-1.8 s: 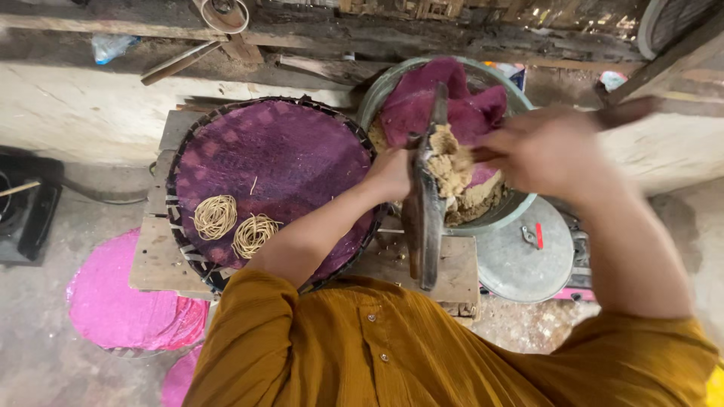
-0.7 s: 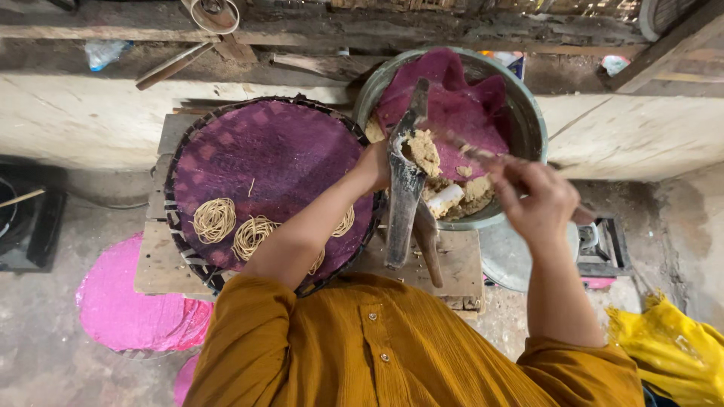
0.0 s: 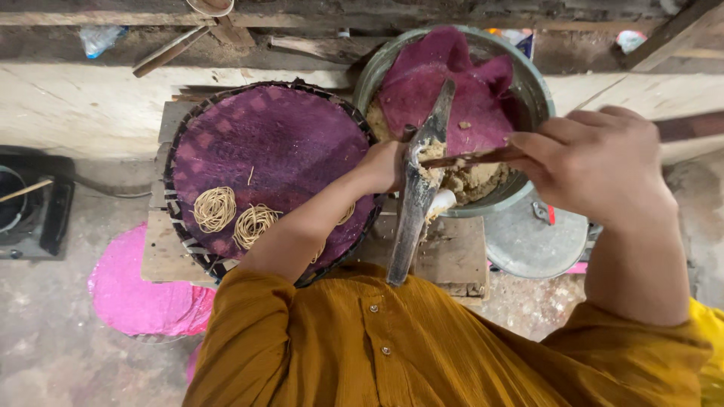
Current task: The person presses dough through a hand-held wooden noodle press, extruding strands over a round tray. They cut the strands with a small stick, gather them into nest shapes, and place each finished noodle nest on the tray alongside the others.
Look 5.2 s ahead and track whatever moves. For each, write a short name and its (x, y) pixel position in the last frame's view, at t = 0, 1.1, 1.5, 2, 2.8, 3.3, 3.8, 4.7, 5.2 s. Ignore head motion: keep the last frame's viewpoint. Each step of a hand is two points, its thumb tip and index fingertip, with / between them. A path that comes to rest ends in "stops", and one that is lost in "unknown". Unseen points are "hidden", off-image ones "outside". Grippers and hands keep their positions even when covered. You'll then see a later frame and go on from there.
dark wooden noodle press barrel with handles: (421, 170) (315, 163) (355, 164) (432, 174) (427, 153) (417, 146) (437, 154) (431, 139) (438, 141)
wooden press plunger with white piston: (428, 215) (384, 224) (392, 224) (440, 214) (438, 213) (430, 210) (422, 220) (446, 196) (447, 201)
long dark wooden spatula: (566, 145) (481, 181) (547, 185) (606, 124) (603, 98) (602, 99) (553, 117) (517, 152) (518, 157)
left hand: (416, 173)/(411, 162) (353, 191)/(353, 165) (371, 168)/(373, 162) (426, 170)/(423, 163) (422, 156)/(419, 151) (416, 147)/(410, 144) (426, 156)/(424, 144) (430, 139)/(426, 127) (433, 137)/(431, 133)
right hand: (515, 156)/(526, 143) (441, 191)/(441, 192) (516, 202)/(524, 190) (537, 157)/(537, 136) (529, 122)/(538, 116) (569, 110)/(576, 104) (484, 150)/(480, 147) (507, 160)/(516, 152) (497, 143)/(509, 143)

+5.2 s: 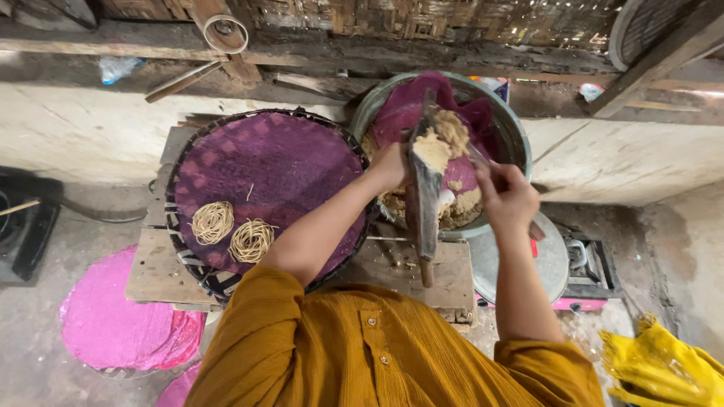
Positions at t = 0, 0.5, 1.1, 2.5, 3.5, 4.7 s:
dark wooden noodle press barrel with handles: (424, 170) (415, 161) (396, 144) (421, 185) (256, 203) (49, 399)
wooden press plunger with white piston: (433, 226) (423, 228) (415, 223) (449, 134) (354, 150) (248, 251)
long dark wooden spatula: (498, 184) (497, 194) (495, 175) (483, 212) (520, 202) (510, 202)
left hand: (420, 166)/(418, 163) (413, 165)/(409, 162) (405, 176)/(420, 156) (433, 177)/(428, 144) (301, 164)/(284, 147) (138, 329)/(88, 327)
right hand: (478, 171)/(489, 172) (478, 184)/(487, 182) (477, 182)/(486, 174) (463, 213)/(466, 210) (458, 174)/(460, 162) (389, 199)/(382, 188)

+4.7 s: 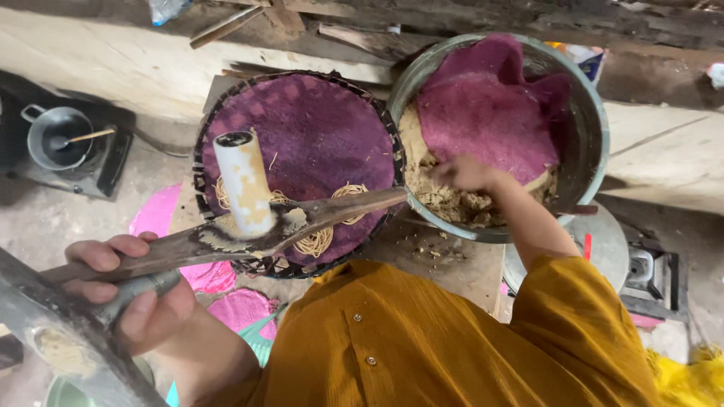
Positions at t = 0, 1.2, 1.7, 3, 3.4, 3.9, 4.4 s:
dark wooden noodle press barrel with handles: (62, 348) (228, 176) (292, 188) (488, 165) (488, 200) (495, 197) (364, 210)
wooden press plunger with white piston: (256, 230) (367, 257) (354, 191) (525, 189) (525, 197) (535, 184) (427, 200)
left hand: (144, 294)/(99, 288) (291, 155)/(271, 80) (310, 204)/(311, 164) (526, 135)/(503, 57) (551, 158)/(511, 87) (432, 65)/(437, 37) (309, 95)/(365, 20)
right hand: (425, 179)/(421, 164) (430, 256)/(376, 251) (333, 229)/(378, 122) (476, 252)/(483, 204) (490, 255)/(492, 221) (506, 233)/(506, 215) (488, 273)/(397, 243)

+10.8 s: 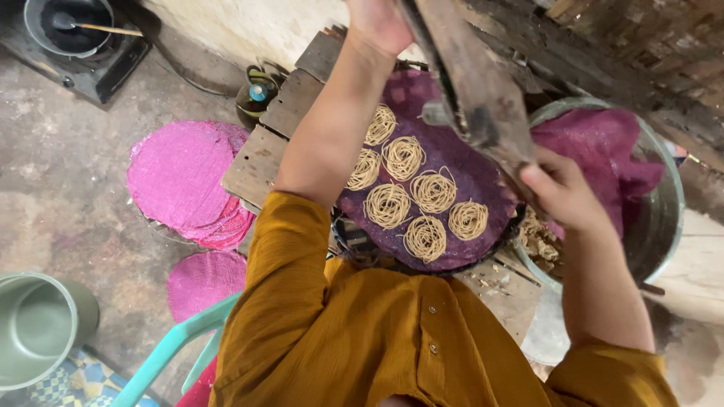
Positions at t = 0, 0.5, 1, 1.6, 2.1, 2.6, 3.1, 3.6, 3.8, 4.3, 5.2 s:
dark wooden noodle press barrel with handles: (455, 113) (502, 164) (500, 168) (513, 175) (492, 168) (498, 159) (522, 156) (382, 190) (317, 206) (274, 227) (278, 230)
wooden press plunger with white piston: (486, 107) (529, 159) (529, 166) (535, 168) (508, 159) (520, 157) (556, 165) (382, 166) (285, 196) (231, 211) (237, 211)
right hand: (527, 170)/(508, 168) (556, 203)/(544, 216) (567, 217)/(561, 223) (552, 217)/(558, 209) (527, 208)/(526, 213) (531, 204)/(520, 211) (557, 219)/(543, 223) (499, 200)/(488, 195) (481, 209)/(468, 200) (477, 201)/(463, 186) (462, 181)/(442, 172)

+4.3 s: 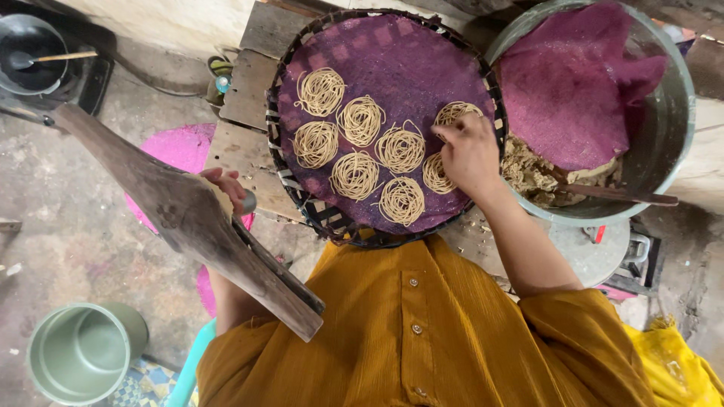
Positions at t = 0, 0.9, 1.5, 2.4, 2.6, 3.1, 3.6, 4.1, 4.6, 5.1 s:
dark wooden noodle press barrel with handles: (240, 220) (245, 222) (245, 224) (268, 247) (267, 259) (267, 271) (413, 241) (571, 209) (580, 180) (539, 181)
wooden press plunger with white piston: (190, 215) (196, 213) (192, 215) (213, 221) (215, 232) (212, 236) (244, 201) (616, 172) (640, 214) (699, 187)
round woven tray with purple liner: (387, 127) (387, 127) (387, 127) (392, 118) (387, 123) (379, 131) (371, 136) stops
left hand: (242, 180)/(214, 159) (246, 177)/(223, 159) (247, 179)/(227, 164) (264, 191)/(247, 179) (269, 204)/(254, 193) (275, 217)/(262, 208) (301, 190)/(289, 182) (559, 201)/(555, 190) (549, 193)/(543, 184) (528, 189)/(525, 173)
right hand: (456, 142)/(439, 130) (435, 124)/(412, 120) (452, 128)/(432, 129) (502, 153)/(501, 143) (475, 201)/(471, 191) (491, 166)/(484, 169) (443, 235)/(436, 230) (593, 191)/(628, 168) (673, 166)/(686, 153) outside

